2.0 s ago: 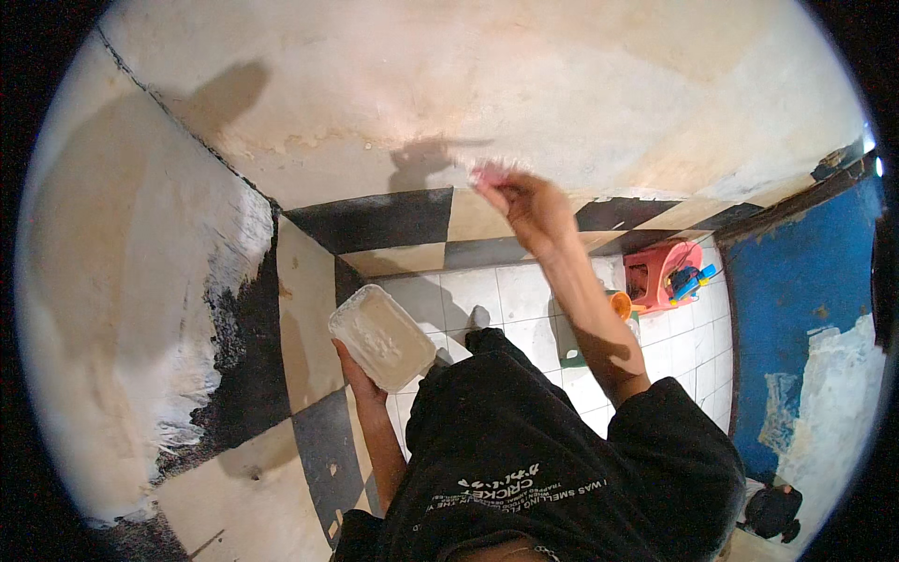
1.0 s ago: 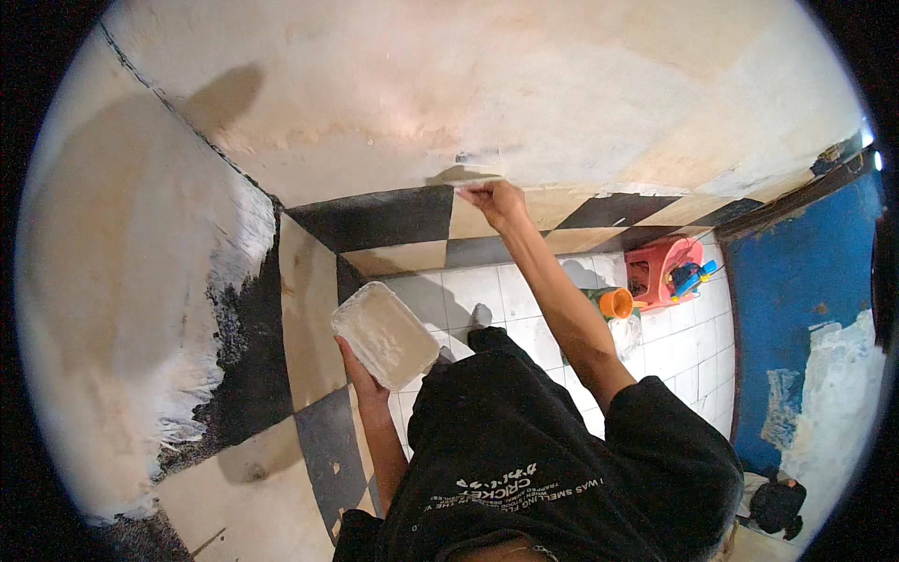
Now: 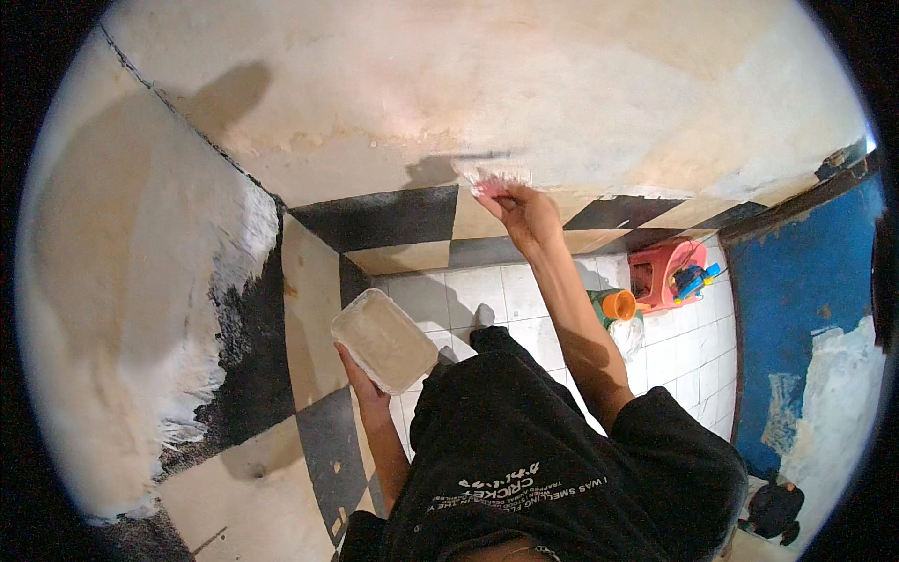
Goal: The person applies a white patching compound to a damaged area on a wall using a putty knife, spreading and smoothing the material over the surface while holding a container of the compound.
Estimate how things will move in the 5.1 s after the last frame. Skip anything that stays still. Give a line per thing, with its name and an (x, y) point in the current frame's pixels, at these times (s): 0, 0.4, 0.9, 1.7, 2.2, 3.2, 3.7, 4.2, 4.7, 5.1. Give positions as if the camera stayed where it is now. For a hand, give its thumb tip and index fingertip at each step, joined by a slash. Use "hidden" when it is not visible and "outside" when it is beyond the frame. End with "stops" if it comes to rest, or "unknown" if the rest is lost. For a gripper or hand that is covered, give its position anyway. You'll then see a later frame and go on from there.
rectangular plastic container of white compound: (385, 341) (384, 339) (393, 333) (386, 342) (406, 318) (443, 297) (450, 300) (457, 304) (441, 296) (437, 287)
red plastic putty knife: (496, 180) (492, 146) (507, 180) (499, 191) (521, 164) (454, 296) (462, 300) (462, 302) (483, 282) (501, 226)
left hand: (336, 346)/(358, 324) (335, 344)/(358, 322) (339, 343)/(362, 322) (337, 345)/(360, 323) (355, 315)/(380, 292) (392, 282)/(436, 266) (400, 286)/(443, 273) (408, 289)/(451, 275) (393, 295)/(429, 272) (383, 286)/(415, 267)
right hand: (511, 185)/(494, 182) (516, 137)/(498, 137) (511, 178)/(498, 179) (517, 189)/(504, 193) (547, 170)/(528, 168) (459, 279)/(467, 276) (469, 285)/(477, 283) (469, 292)/(476, 288) (507, 259)/(499, 260) (528, 235)/(516, 235)

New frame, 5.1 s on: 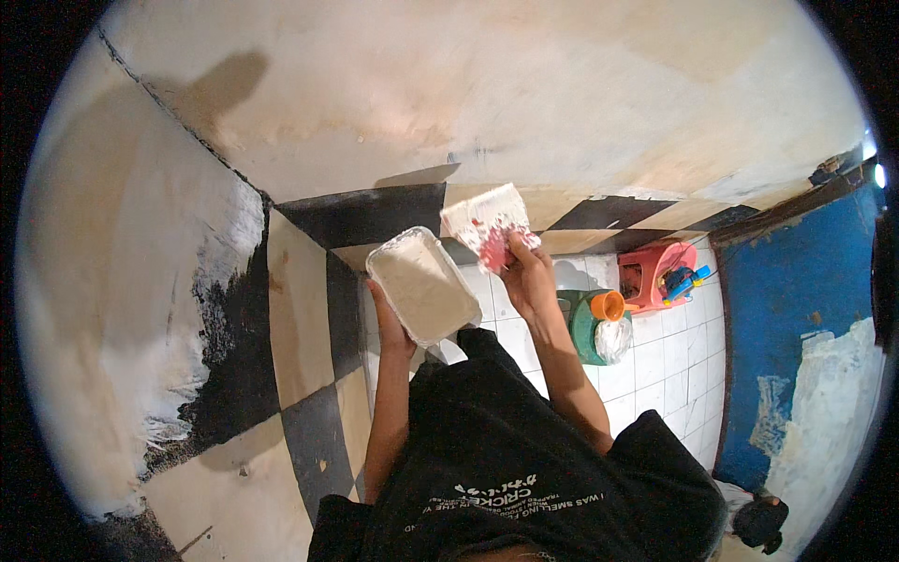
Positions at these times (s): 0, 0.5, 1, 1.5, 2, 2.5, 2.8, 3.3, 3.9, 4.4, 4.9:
rectangular plastic container of white compound: (423, 285) (418, 307) (413, 315) (399, 326) (390, 326) (388, 327) (390, 334) (378, 334) (380, 328) (384, 332) (394, 325)
red plastic putty knife: (489, 225) (466, 146) (466, 157) (502, 175) (504, 127) (466, 144) (489, 135) (463, 142) (466, 142) (493, 190) (490, 210)
left hand: (368, 284)/(401, 265) (366, 305)/(397, 285) (361, 315)/(392, 292) (346, 332)/(374, 306) (339, 332)/(367, 306) (337, 335)/(361, 309) (339, 341)/(364, 317) (338, 332)/(363, 306) (330, 338)/(354, 312) (332, 340)/(357, 316) (346, 323)/(375, 301)
right hand: (515, 234)/(503, 234) (495, 135)/(482, 134) (487, 148)/(473, 147) (519, 169)/(501, 166) (529, 131)/(512, 128) (486, 131)/(470, 129) (509, 147)/(487, 145) (510, 129)/(496, 130) (485, 122)/(467, 130) (509, 202)/(501, 192) (508, 219)/(499, 210)

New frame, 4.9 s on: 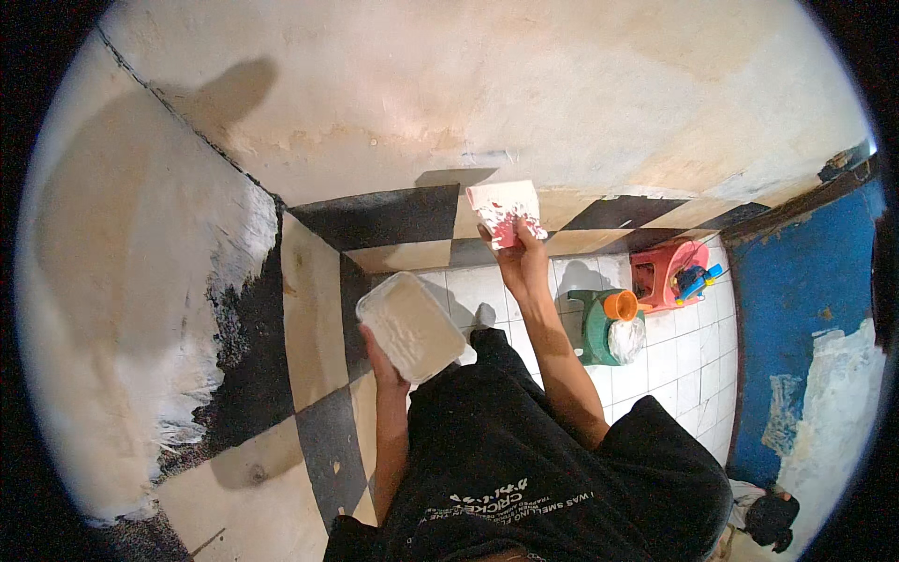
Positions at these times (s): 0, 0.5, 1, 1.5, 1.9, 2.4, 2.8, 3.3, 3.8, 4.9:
rectangular plastic container of white compound: (410, 327) (452, 306) (424, 300) (440, 304) (473, 312) (492, 318) (519, 326) (528, 330) (524, 317) (443, 303)
red plastic putty knife: (506, 212) (498, 294) (539, 295) (500, 288) (542, 296) (587, 277) (565, 274) (577, 292) (577, 314) (513, 205)
left hand: (362, 325)/(391, 304) (408, 274)/(447, 267) (374, 270)/(415, 258) (387, 276)/(427, 264) (426, 284)/(457, 279) (446, 295)/(474, 287) (479, 303)/(501, 294) (495, 301)/(516, 304) (485, 292)/(505, 295) (404, 287)/(424, 281)
right hand: (524, 221)/(514, 212) (531, 315)/(509, 295) (571, 305)/(558, 285) (517, 266)/(513, 265) (558, 275)/(560, 275) (600, 254)/(606, 251) (567, 250)/(568, 237) (566, 267)/(561, 260) (575, 294)/(569, 285) (535, 213)/(528, 211)

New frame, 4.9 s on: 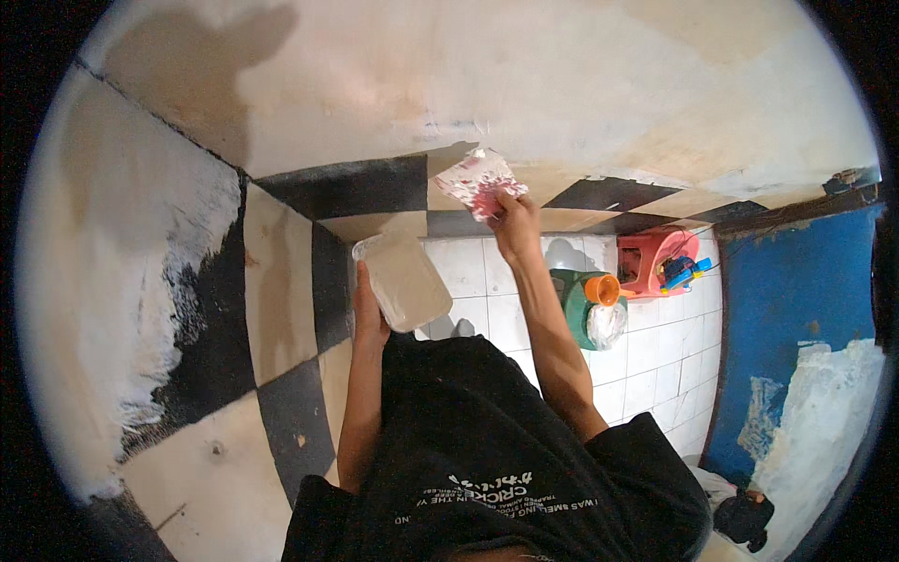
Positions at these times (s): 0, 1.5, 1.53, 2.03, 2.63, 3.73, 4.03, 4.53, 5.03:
rectangular plastic container of white compound: (402, 281) (352, 266) (348, 266) (341, 264) (344, 258) (336, 282) (337, 291) (351, 307) (356, 307)
red plastic putty knife: (479, 181) (450, 165) (440, 157) (406, 169) (365, 181) (455, 172) (455, 106) (459, 149) (508, 151)
left hand: (360, 264)/(385, 257) (309, 245)/(337, 245) (307, 245)/(335, 245) (302, 244)/(330, 240) (300, 242)/(329, 234) (292, 270)/(319, 263) (292, 282)/(319, 269) (305, 303)/(330, 284) (309, 299)/(335, 281)
right hand: (503, 190)/(496, 188) (460, 167)/(450, 166) (453, 158)/(443, 157) (418, 176)/(409, 170) (391, 190)/(379, 184) (462, 175)/(455, 170) (481, 107)/(466, 102) (483, 141)/(472, 135) (522, 162)/(508, 154)

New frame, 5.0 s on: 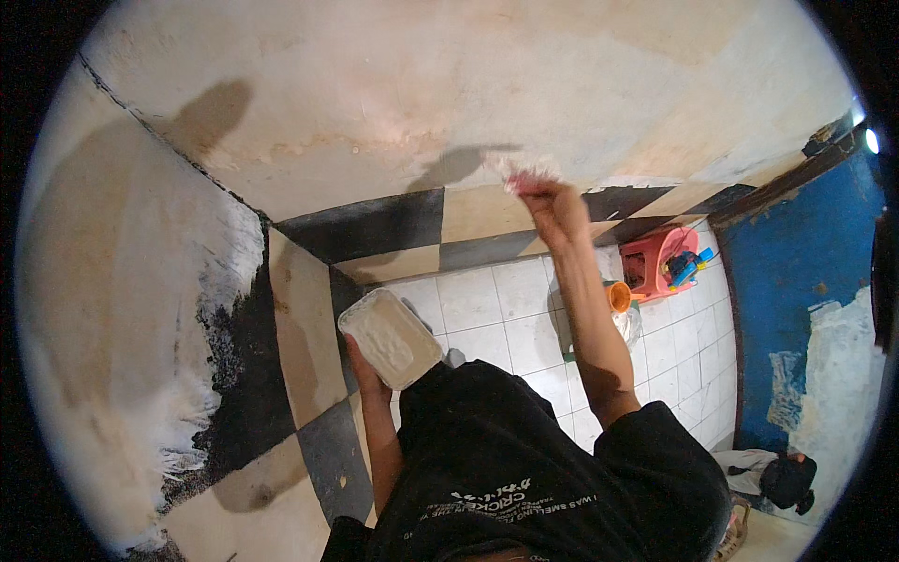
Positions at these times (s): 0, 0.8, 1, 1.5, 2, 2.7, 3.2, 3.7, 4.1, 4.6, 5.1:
rectangular plastic container of white compound: (392, 339) (388, 332) (386, 335) (388, 338) (383, 338) (378, 339) (381, 341) (377, 342) (374, 339) (372, 344) (380, 342)
red plastic putty knife: (523, 173) (472, 195) (465, 156) (529, 198) (557, 109) (481, 135) (474, 198) (500, 144) (507, 191) (523, 139) (467, 184)
left hand: (345, 335)/(367, 317) (341, 332)/(364, 312) (336, 338)/(355, 319) (341, 338)/(363, 320) (339, 335)/(363, 316) (333, 341)/(354, 324) stops
right hand: (537, 181)/(523, 175) (484, 192)/(473, 189) (474, 149)/(462, 146) (535, 187)/(523, 185) (578, 133)/(561, 122) (502, 134)/(487, 132) (487, 189)/(477, 186) (524, 160)/(508, 153) (512, 182)/(499, 181) (541, 141)/(523, 137) (472, 186)/(465, 182)

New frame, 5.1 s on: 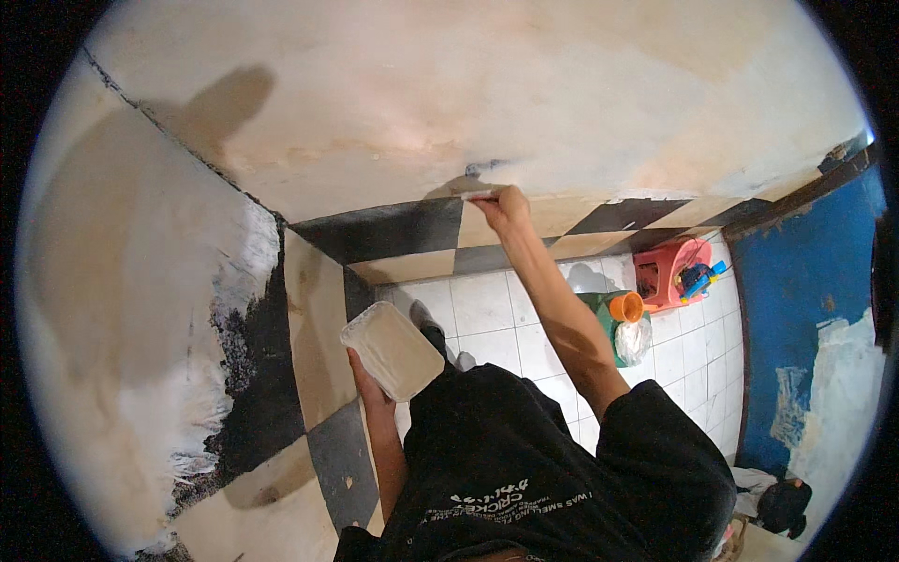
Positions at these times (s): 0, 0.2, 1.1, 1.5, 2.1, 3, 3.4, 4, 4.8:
red plastic putty knife: (480, 195) (476, 172) (490, 157) (473, 181) (513, 197) (488, 157) (504, 203) (517, 192) (559, 196)
right hand: (486, 198)/(478, 193) (491, 170)/(477, 166) (504, 168)/(489, 165) (484, 171)/(470, 169) (520, 191)/(507, 189) (496, 162)/(496, 157) (514, 201)/(497, 194) (536, 202)/(521, 194) (568, 196)/(552, 190)

